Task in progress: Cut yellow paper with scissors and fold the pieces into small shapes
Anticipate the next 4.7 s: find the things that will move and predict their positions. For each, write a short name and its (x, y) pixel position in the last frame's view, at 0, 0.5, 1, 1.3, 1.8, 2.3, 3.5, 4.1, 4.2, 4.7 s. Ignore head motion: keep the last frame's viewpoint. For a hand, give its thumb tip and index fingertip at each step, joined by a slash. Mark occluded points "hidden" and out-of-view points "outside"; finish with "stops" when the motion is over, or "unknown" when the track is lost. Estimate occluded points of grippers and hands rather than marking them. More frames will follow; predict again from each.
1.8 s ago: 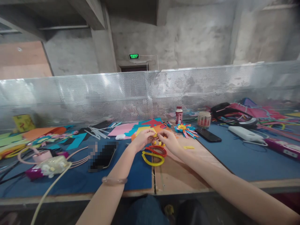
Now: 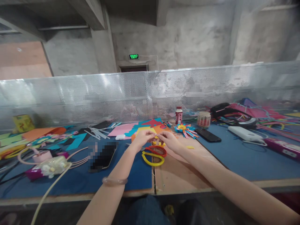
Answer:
left hand: (157, 134)/(156, 135) (156, 133)/(156, 133) (156, 133)/(155, 132) (156, 134)/(156, 132) (157, 140)/(158, 138) stops

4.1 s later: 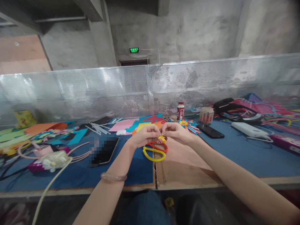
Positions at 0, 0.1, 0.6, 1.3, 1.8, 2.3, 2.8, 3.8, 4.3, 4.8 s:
left hand: (159, 135)/(159, 135) (159, 135)/(159, 135) (159, 135)/(159, 133) (160, 134)/(160, 131) (159, 128)/(160, 131) stops

